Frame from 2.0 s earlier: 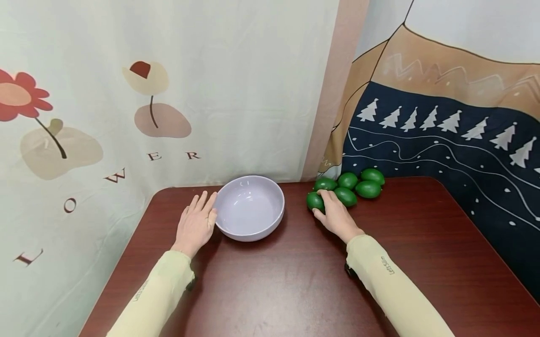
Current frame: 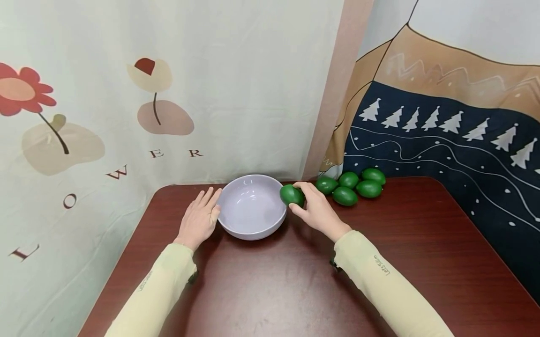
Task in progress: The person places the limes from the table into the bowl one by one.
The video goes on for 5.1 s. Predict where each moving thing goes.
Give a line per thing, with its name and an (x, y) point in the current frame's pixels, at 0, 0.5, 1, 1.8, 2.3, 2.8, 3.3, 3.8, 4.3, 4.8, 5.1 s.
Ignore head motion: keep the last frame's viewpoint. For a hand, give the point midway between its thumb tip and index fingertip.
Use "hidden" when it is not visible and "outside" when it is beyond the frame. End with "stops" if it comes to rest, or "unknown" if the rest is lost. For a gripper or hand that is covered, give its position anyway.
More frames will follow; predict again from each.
green lime: (292, 196) (282, 197) (272, 200) (261, 213) (255, 217) (254, 220) stops
right hand: (284, 196) (275, 197) (265, 202) (253, 213) (246, 217) (244, 220) stops

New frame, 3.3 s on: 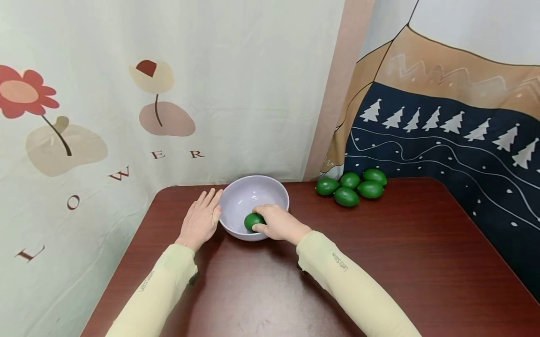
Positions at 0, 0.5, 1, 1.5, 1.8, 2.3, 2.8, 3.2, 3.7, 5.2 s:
right hand: (244, 222) (244, 222) (244, 222) (244, 222) (244, 223) (247, 223) (254, 215) (263, 209) (282, 200) (330, 192)

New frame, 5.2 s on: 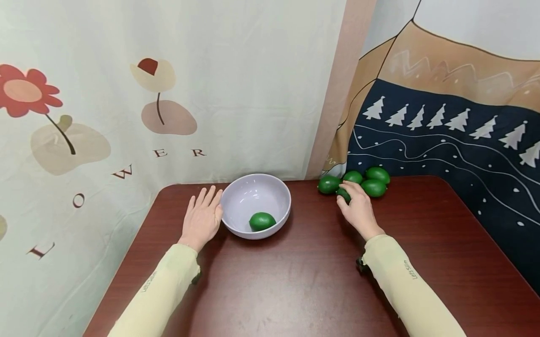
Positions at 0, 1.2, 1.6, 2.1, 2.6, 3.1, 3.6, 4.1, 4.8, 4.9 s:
green lime: (346, 195) (347, 194) (346, 195) (346, 196) (346, 196) (340, 195) (335, 193) (329, 192) (322, 189) (320, 189)
right hand: (332, 191) (340, 191) (339, 194) (341, 194) (340, 195) (335, 193) (330, 191) (323, 190) (317, 188) (316, 188)

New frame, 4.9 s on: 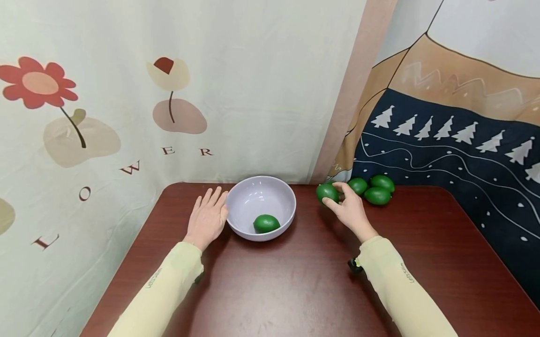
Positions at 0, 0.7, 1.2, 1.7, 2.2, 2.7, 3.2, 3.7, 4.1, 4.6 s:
green lime: (327, 194) (320, 193) (313, 193) (306, 194) (298, 196) (291, 198) (283, 200) (277, 201) (270, 203) (264, 205)
right hand: (322, 192) (314, 191) (307, 191) (300, 193) (292, 194) (284, 196) (276, 197) (270, 199) (264, 201) (257, 204)

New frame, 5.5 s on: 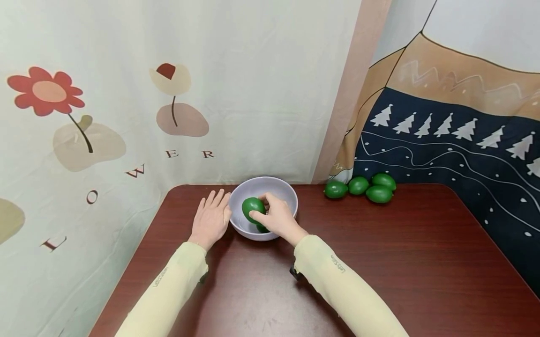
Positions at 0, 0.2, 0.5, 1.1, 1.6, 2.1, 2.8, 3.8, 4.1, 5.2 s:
green lime: (253, 210) (252, 209) (248, 212) (246, 214) (244, 217) (244, 219) (246, 221) stops
right hand: (246, 208) (244, 209) (241, 210) (238, 212) (236, 216) (236, 220) (239, 221) (240, 214) (242, 212) (255, 208)

